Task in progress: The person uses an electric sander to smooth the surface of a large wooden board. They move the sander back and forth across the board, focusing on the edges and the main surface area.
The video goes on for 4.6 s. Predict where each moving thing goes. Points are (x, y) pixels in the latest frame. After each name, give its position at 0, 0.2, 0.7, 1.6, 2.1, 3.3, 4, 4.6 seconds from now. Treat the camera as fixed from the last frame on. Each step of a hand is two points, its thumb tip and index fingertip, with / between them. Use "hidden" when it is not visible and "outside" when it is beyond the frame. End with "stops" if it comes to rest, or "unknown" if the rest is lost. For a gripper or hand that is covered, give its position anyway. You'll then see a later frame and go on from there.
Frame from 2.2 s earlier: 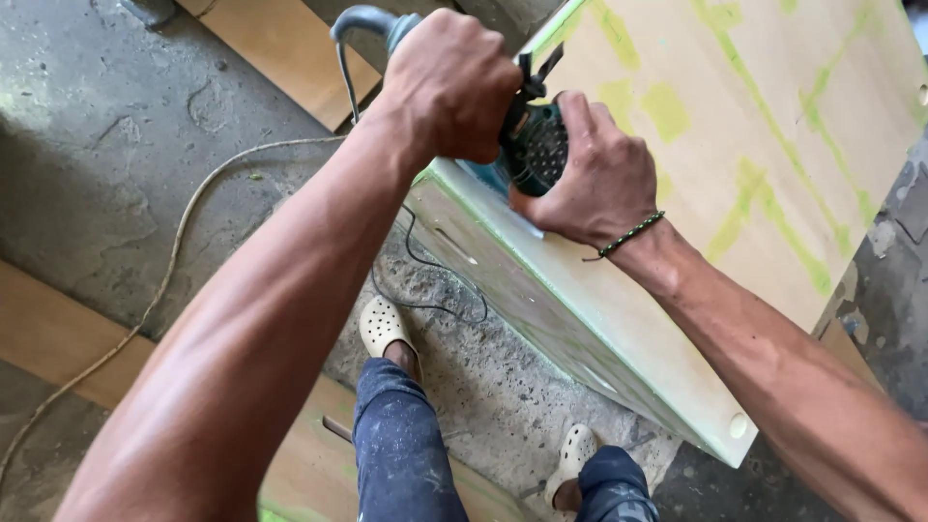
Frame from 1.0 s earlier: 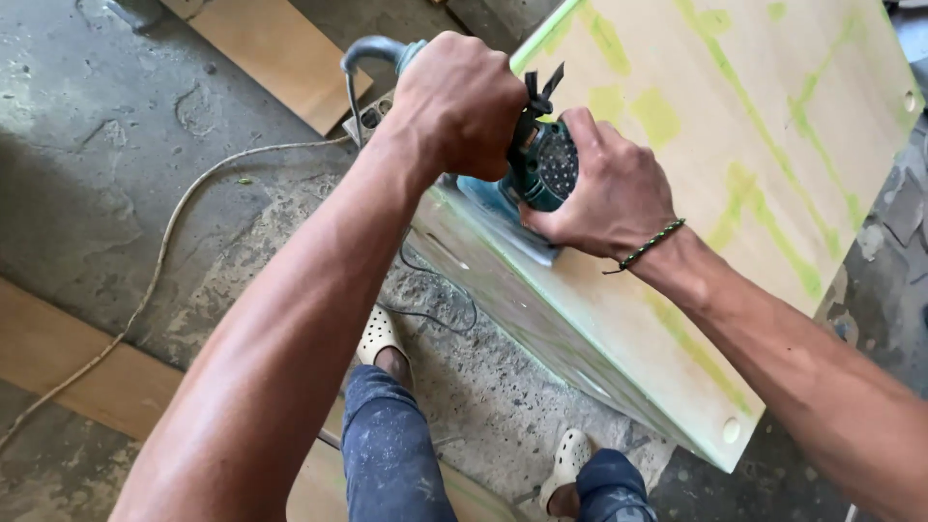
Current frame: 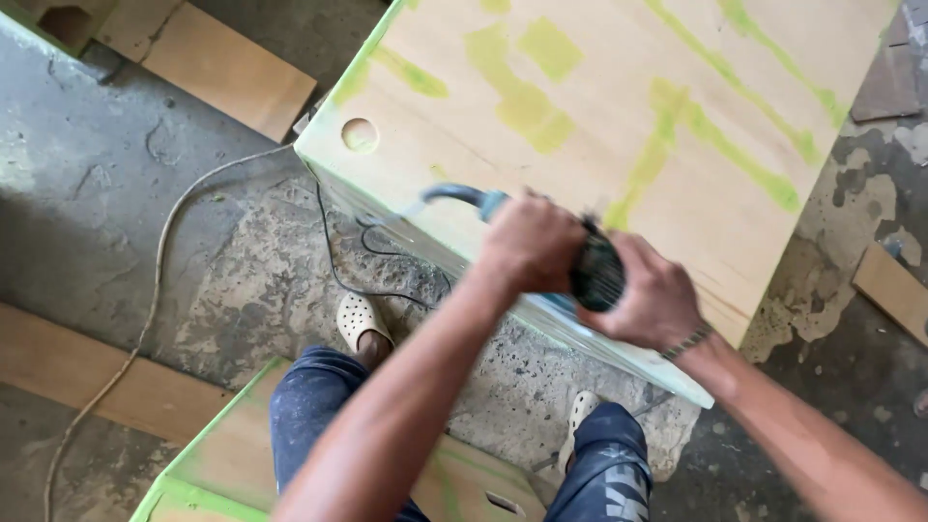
teal corded electric sander: (576, 261) (621, 267) (513, 131) (703, 117) (645, 174) outside outside outside
left hand: (543, 259)/(542, 249) (594, 252)/(593, 246) unknown
right hand: (565, 301)/(601, 232) (616, 304)/(650, 237) (527, 155)/(559, 98) (712, 159)/(754, 110) (650, 213)/(689, 151) outside outside outside

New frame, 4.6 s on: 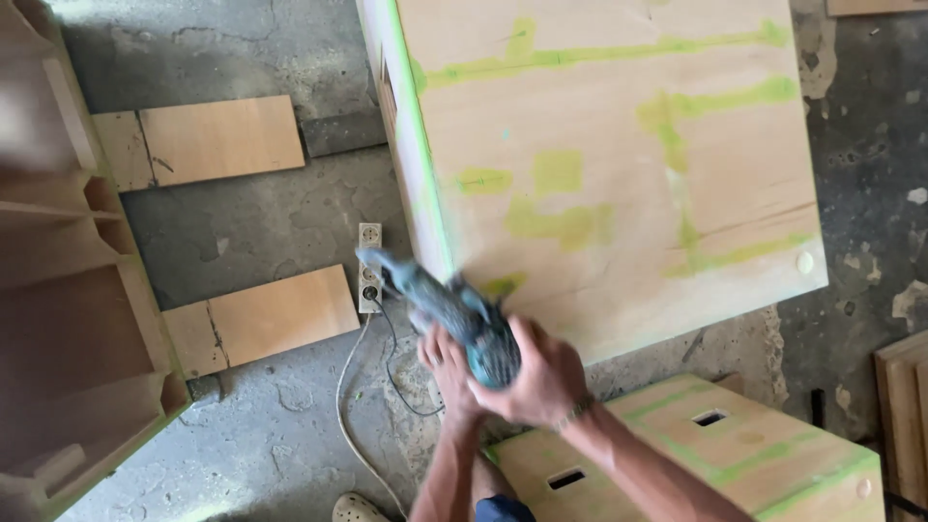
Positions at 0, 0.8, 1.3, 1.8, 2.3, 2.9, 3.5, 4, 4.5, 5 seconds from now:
teal corded electric sander: (467, 322) (457, 254) (482, 373) (459, 227) (495, 273) (489, 210) (515, 161) (522, 151) (526, 140) (529, 135)
left hand: (497, 347)/(465, 327) (492, 293)/(452, 262) (454, 400)/(450, 351) (490, 272)/(452, 231) (495, 320)/(486, 292) (464, 192)/(472, 187) (519, 148)/(507, 127) (518, 131)/(511, 111) (526, 115)/(506, 99) (524, 107)/(513, 99)
right hand: (471, 375)/(497, 316) (457, 313)/(488, 253) (481, 412)/(511, 354) (453, 280)/(494, 225) (493, 328)/(531, 282) (491, 256)/(539, 214) (505, 210)/(560, 179) (513, 196)/(564, 167) (515, 188)/(575, 153) (512, 182)/(574, 152)

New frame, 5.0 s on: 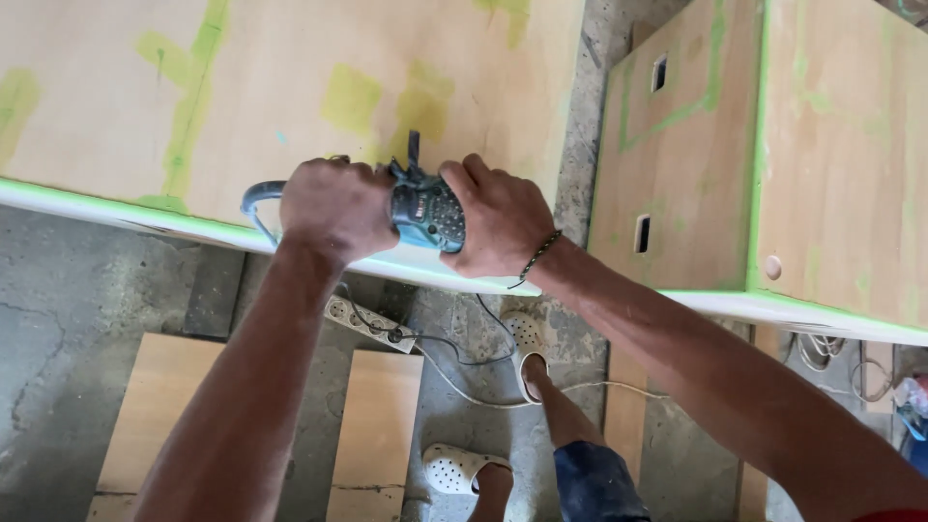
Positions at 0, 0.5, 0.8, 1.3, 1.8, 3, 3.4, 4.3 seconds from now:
teal corded electric sander: (409, 209) (413, 209) (413, 209) (385, 180) (424, 219) (370, 203) (355, 224) (300, 217)
left hand: (379, 202)/(365, 205) (382, 203)/(372, 201) (377, 205)/(369, 201) (347, 181)/(339, 176) (393, 209)/(388, 210) (332, 189)/(329, 190) (318, 219)/(310, 216) (272, 210)/(262, 209)
right hand: (447, 245)/(447, 172) (446, 237)/(443, 164) (445, 238)/(445, 164) (428, 218)/(428, 144) (456, 250)/(444, 182) (401, 244)/(407, 171) (385, 261)/(391, 189) (346, 262)/(338, 182)

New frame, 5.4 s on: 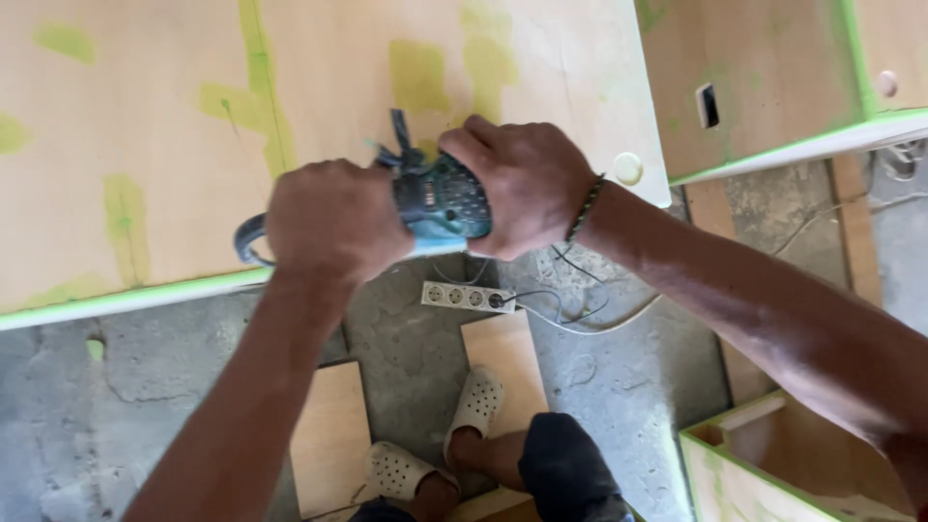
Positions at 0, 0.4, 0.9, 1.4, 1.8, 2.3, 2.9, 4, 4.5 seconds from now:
teal corded electric sander: (415, 203) (496, 203) (552, 235) (636, 353) (666, 322) (586, 342) (603, 315) (618, 244) (451, 198)
left hand: (376, 204)/(365, 212) (474, 191)/(443, 208) (519, 261)/(505, 265) (608, 375)/(579, 356) (631, 344)/(612, 338) (553, 364)/(524, 354) (569, 343)/(551, 334) (577, 257)/(567, 243) (429, 178)/(397, 205)
right hand: (478, 234)/(442, 148) (564, 229)/(525, 138) (596, 256)/(582, 160) (668, 369)/(674, 295) (708, 292)/(742, 273) (640, 331)/(660, 301) (646, 276)/(674, 271) (641, 280)/(650, 189) (489, 217)/(501, 138)

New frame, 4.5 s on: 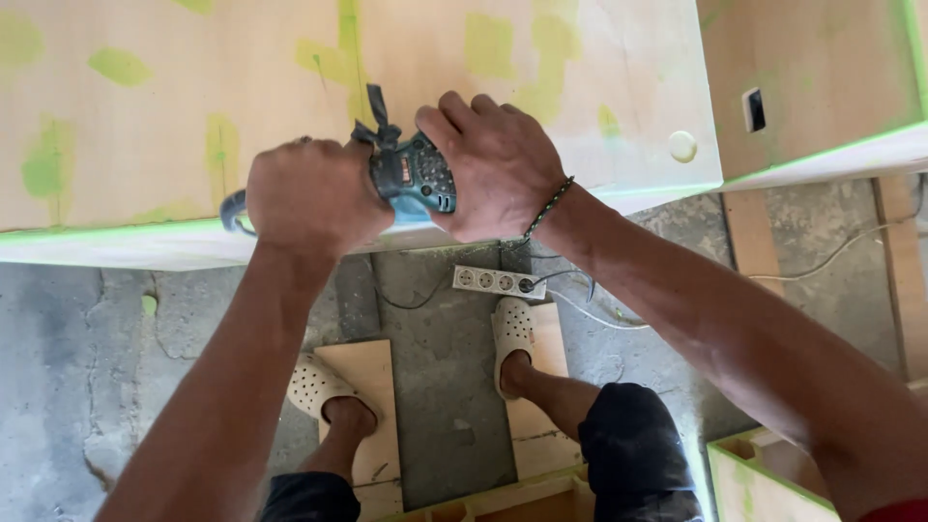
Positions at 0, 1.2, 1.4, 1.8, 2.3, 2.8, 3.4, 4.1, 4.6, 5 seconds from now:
teal corded electric sander: (392, 177) (374, 202) (314, 240) (479, 167) (461, 191) (482, 200) (432, 199) (432, 191) (466, 186) (480, 160)
left hand: (370, 160)/(340, 186) (345, 211)/(322, 233) (292, 272)/(276, 280) (449, 182)/(424, 165) (434, 208)/(417, 190) (448, 217)/(429, 202) (396, 209)/(394, 193) (402, 194)/(379, 207) (439, 177)/(406, 194) (524, 215)/(500, 202)
right hand: (433, 195)/(429, 115) (412, 216)/(381, 147) (327, 255)/(322, 177) (489, 198)/(523, 127) (523, 230)/(507, 144) (533, 227)/(514, 150) (489, 224)/(464, 149) (487, 216)/(469, 143) (512, 208)/(507, 138) (506, 178)/(524, 93)

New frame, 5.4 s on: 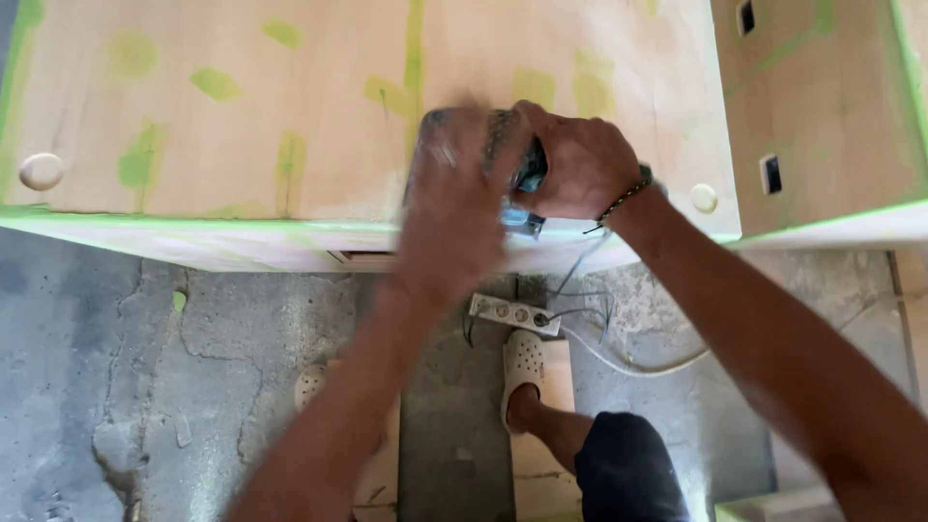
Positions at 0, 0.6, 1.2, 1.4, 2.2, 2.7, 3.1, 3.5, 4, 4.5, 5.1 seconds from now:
teal corded electric sander: (522, 171) (480, 128) (454, 131) (463, 125) (448, 122) (440, 133) (433, 138) (434, 137) (450, 324) (496, 322) (482, 301)
left hand: (496, 211)/(522, 138) (460, 109)/(447, 110) (440, 115)/(425, 100) (453, 108)/(433, 102) (437, 128)/(411, 101) (422, 142)/(406, 116) (430, 123)/(409, 116) (411, 182)/(404, 108) (445, 308)/(416, 315) (490, 323)/(466, 295) (461, 329)/(448, 275)
right hand: (519, 181)/(519, 112) (476, 137)/(471, 93) (441, 131)/(453, 90) (448, 141)/(459, 86) (437, 149)/(445, 85) (428, 155)/(441, 102) (423, 156)/(440, 104) (414, 183)/(433, 100) (431, 358)/(430, 288) (483, 342)/(477, 281) (463, 343)/(460, 260)

